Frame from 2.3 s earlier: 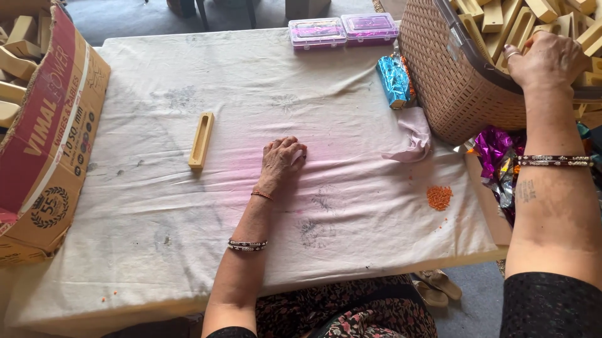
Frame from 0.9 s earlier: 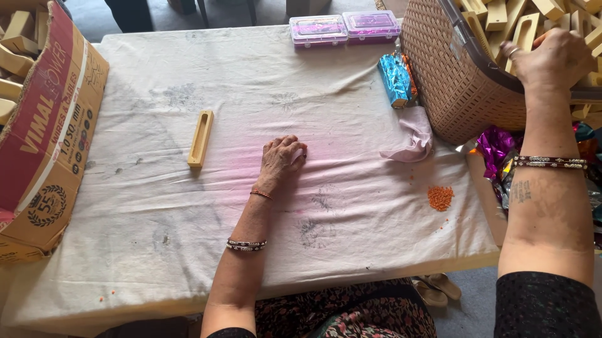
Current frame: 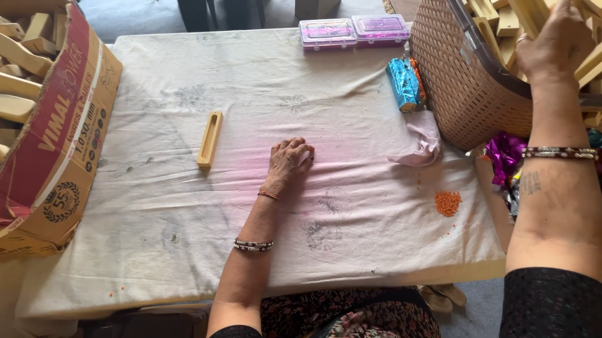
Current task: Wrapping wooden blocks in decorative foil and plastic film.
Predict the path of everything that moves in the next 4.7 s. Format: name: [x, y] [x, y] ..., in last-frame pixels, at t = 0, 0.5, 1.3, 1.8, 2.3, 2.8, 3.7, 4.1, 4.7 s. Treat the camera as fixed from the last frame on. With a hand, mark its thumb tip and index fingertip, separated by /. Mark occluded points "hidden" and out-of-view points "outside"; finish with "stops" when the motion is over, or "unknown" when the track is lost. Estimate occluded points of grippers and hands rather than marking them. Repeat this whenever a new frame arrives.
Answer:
slotted wooden block: [210, 139] [210, 139] [210, 139] [210, 139] [210, 139] [210, 139] [275, 127] [295, 130] [294, 132]
slotted wooden block: hidden hidden [330, 142] [327, 152] [315, 141] [294, 135] [305, 136] [319, 143] [339, 153]
slotted wooden block: [532, 17] [516, 7] [368, 113] [428, 140] stops
pale pink cloth: [420, 141] [420, 141] [420, 141] [417, 124] [382, 132] [359, 153] [410, 133] [367, 139] [357, 132]
left hand: [311, 161]/[312, 150] [311, 157]/[312, 148] [322, 167]/[310, 132] [314, 165]/[306, 149] [308, 155]/[295, 145] [252, 127]/[232, 121] [297, 152]/[289, 139] [310, 158]/[297, 144] [329, 168]/[318, 154]
right hand: [533, 36]/[562, 8] [523, 19]/outside [354, 128]/[360, 122] [396, 132]/[404, 124] [377, 130]/[377, 125] [367, 146]/[362, 137] [418, 127]/[421, 121] [358, 153]/[362, 143] [360, 141]/[358, 133]

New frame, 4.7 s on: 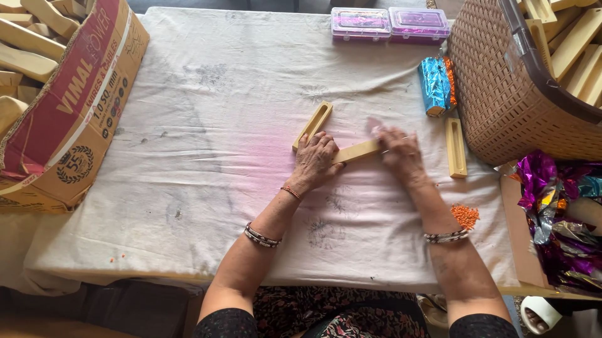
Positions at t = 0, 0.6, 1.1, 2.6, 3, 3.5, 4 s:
pale pink cloth: [378, 131] [375, 139] [344, 140] [364, 141] [345, 149] [394, 134] [363, 146]
left hand: [345, 166]/[335, 150] [346, 162]/[339, 153] [339, 155]/[338, 147] [344, 163]/[337, 152] [343, 159]/[341, 142] [343, 153]/[340, 146] [348, 169]/[342, 154]
right hand: [381, 141]/[380, 132] [381, 142]/[380, 140] [351, 159]/[348, 145] [373, 146]/[373, 133] [353, 159]/[344, 145] [410, 138]/[402, 126] [368, 147]/[362, 135]

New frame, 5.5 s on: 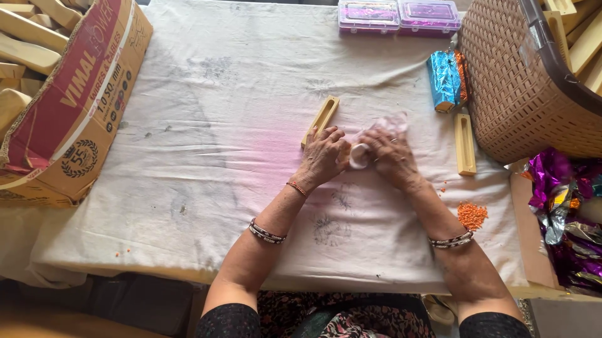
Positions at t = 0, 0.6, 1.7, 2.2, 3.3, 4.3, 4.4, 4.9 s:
slotted wooden block: [321, 121] [321, 121] [357, 142] [367, 148] [360, 151] [371, 151] [379, 145] [386, 144]
slotted wooden block: [369, 148] [366, 151] [284, 107] stops
pale pink cloth: [376, 139] [359, 154] [389, 130] [387, 134] [368, 138] [377, 131] [353, 144] [372, 133]
left hand: [348, 164]/[347, 146] [349, 151]/[344, 147] [344, 156]/[335, 146] [355, 164]/[341, 155] [357, 168]/[342, 156] [356, 157]/[357, 150] [344, 153]/[345, 151] [359, 161]/[349, 130]
right hand: [368, 156]/[360, 138] [371, 147]/[358, 135] [403, 133]/[398, 119] [400, 132]/[390, 131] [374, 145]/[368, 136] [394, 138]/[381, 131] [370, 153]/[357, 137] [387, 135]/[381, 127]

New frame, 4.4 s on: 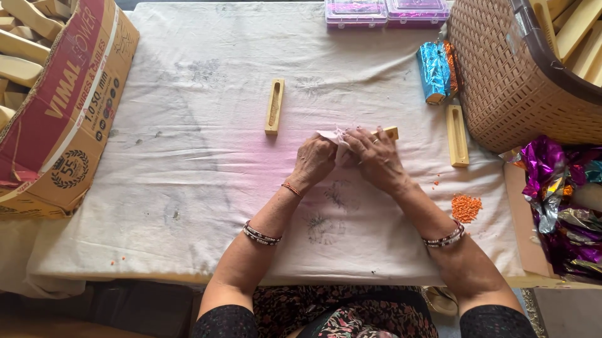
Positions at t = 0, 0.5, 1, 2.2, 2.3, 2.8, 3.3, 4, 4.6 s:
slotted wooden block: [370, 141] [376, 140] [375, 136] [367, 138] [367, 137] [367, 139] [358, 142] [368, 144] [358, 144]
pale pink cloth: [343, 141] [362, 129] [387, 124] [340, 143] [351, 140] [340, 145] [373, 118] [348, 136] [370, 118]
left hand: [335, 151]/[336, 149] [351, 158]/[339, 128] [348, 162]/[340, 135] [338, 152]/[337, 148] [344, 148]/[339, 146] [335, 148]/[336, 141] [346, 162]/[336, 144] [340, 148]/[335, 143] [338, 145]/[331, 146]
right hand: [361, 149]/[347, 134] [377, 131]/[370, 123] [399, 130]/[400, 123] [358, 143]/[349, 133] [363, 144]/[356, 131] [365, 145]/[349, 132] [384, 125]/[381, 118] [363, 139]/[352, 133] [378, 126]/[373, 117]

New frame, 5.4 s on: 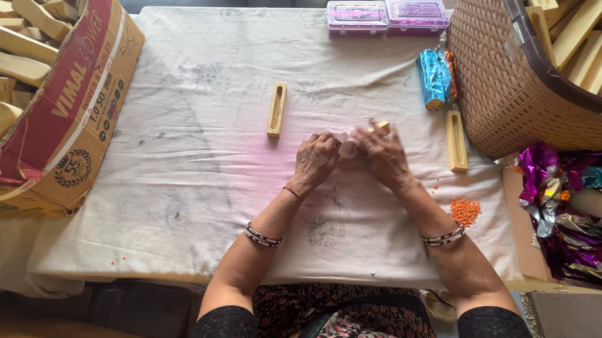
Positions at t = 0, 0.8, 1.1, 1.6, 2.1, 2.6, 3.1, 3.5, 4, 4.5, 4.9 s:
slotted wooden block: [359, 142] [356, 146] [358, 145] [362, 146] [356, 147] [366, 145] [364, 143] [355, 147] [305, 111] [357, 153] [380, 127]
slotted wooden block: [277, 110] [277, 110] [277, 110] [277, 110] [277, 110] [277, 110] [277, 110] [277, 110] [276, 109] [347, 131] [341, 136]
pale pink cloth: [348, 146] [365, 130] [374, 123] [387, 123] [382, 128] [349, 153] [388, 125] [376, 131] [414, 126] [432, 130] [432, 130]
left hand: [340, 149]/[338, 145] [346, 163]/[338, 148] [346, 151]/[338, 154] [342, 146]/[337, 150] [345, 163]/[338, 147] [336, 153]/[340, 147] [350, 167]/[344, 146] [347, 166]/[339, 149] [295, 128]/[284, 126] [340, 166]/[336, 149] [331, 149]/[324, 133]
right hand: [365, 149]/[353, 133] [383, 138]/[380, 125] [374, 136]/[374, 123] [403, 133]/[401, 121] [388, 142]/[379, 127] [359, 153]/[350, 136] [401, 132]/[393, 117] [373, 142]/[365, 127] [427, 130]/[433, 113] [363, 159]/[370, 137] [383, 141]/[387, 125]

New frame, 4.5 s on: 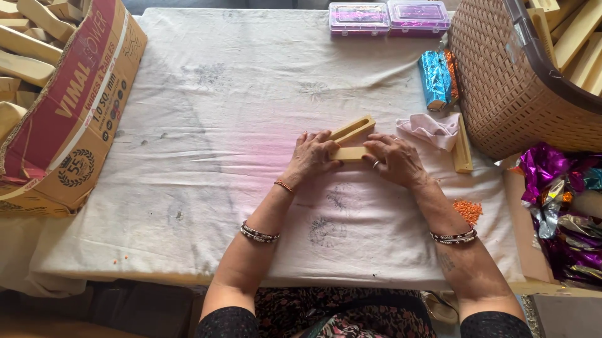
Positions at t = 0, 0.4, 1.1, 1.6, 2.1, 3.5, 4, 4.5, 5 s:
slotted wooden block: [357, 153] [380, 127] [353, 145] [355, 141] [357, 144] [367, 147] [351, 145] stops
slotted wooden block: [347, 131] [342, 136] [354, 153] [355, 149] [358, 139] [369, 139] [351, 138] [349, 138] [357, 137]
left hand: [341, 166]/[337, 149] [331, 149]/[325, 133] [341, 154]/[332, 142] [337, 154]/[339, 130] [340, 157]/[341, 129] [359, 166]/[360, 158] [337, 153]/[332, 128] [338, 155]/[333, 129] [335, 148]/[332, 124]
right hand: [364, 159]/[370, 137] [383, 141]/[388, 126] [370, 153]/[366, 135] [367, 157]/[366, 132] [372, 143]/[371, 121] [342, 180]/[335, 167] [365, 153]/[366, 129] [365, 155]/[365, 130] [375, 139]/[378, 127]

